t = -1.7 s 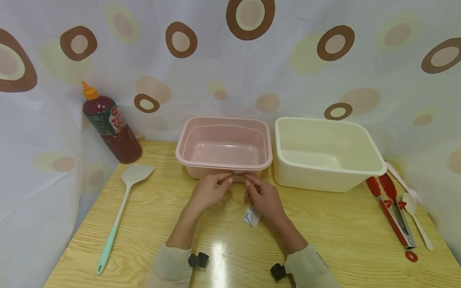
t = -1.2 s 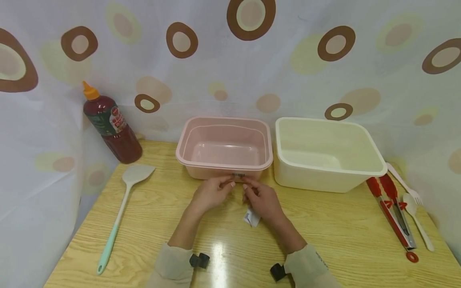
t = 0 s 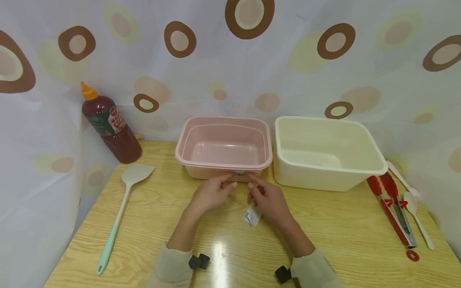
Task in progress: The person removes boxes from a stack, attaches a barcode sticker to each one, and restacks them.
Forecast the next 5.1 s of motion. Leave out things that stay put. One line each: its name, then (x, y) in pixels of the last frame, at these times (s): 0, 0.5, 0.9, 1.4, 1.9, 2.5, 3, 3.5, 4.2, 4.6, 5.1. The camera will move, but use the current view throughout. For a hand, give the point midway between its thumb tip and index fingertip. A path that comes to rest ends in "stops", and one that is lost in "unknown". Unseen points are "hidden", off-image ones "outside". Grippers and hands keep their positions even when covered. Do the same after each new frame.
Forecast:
barcode sticker: (249, 217) (249, 217) (249, 217) (251, 217) (250, 217) (269, 211) (282, 195) (282, 192) (297, 187) (302, 185) (300, 184)
left hand: (241, 177) (248, 186) (255, 192) (258, 204) (251, 206) (252, 206) (279, 192) (285, 190) (296, 182) (301, 180) (300, 180)
right hand: (251, 179) (257, 208) (256, 216) (260, 212) (260, 212) (273, 208) (286, 194) (288, 190) (305, 183) stops

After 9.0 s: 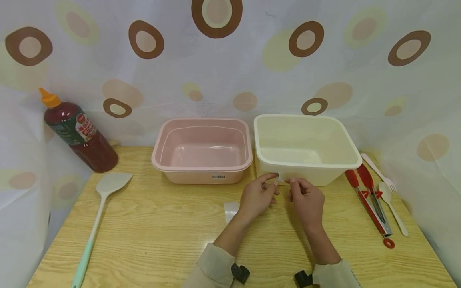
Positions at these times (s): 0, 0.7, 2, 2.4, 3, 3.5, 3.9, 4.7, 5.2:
right hand: (290, 179) (284, 180) (293, 176) (290, 178) (290, 179) (291, 179) (285, 180) (279, 179) (287, 176)

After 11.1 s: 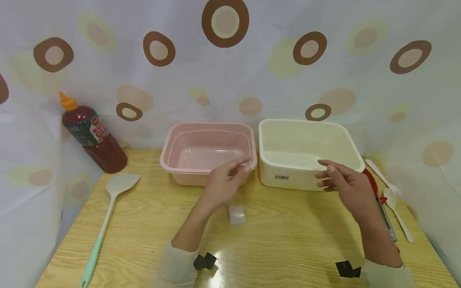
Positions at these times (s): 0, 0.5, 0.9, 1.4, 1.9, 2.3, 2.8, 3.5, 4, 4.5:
cream plastic box: (308, 154) (308, 154) (308, 154) (308, 154) (308, 154) (308, 154) (317, 151) (307, 130) (271, 123) (234, 119)
barcode sticker: (282, 177) (282, 177) (282, 177) (282, 177) (282, 177) (282, 177) (293, 177) (280, 158) (242, 148) (206, 143)
left hand: (254, 161) (182, 133) (171, 134) (177, 139) stops
right hand: (326, 164) (371, 139) (360, 138) (351, 143) (350, 144) (351, 143) (363, 138) (359, 117) (325, 108) (292, 105)

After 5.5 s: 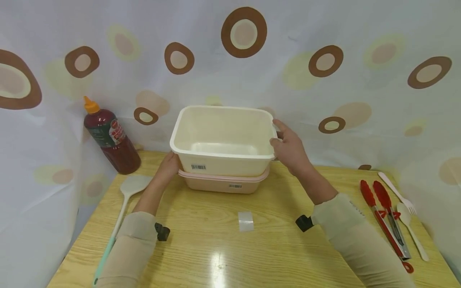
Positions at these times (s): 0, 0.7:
right hand: (277, 128) (271, 139)

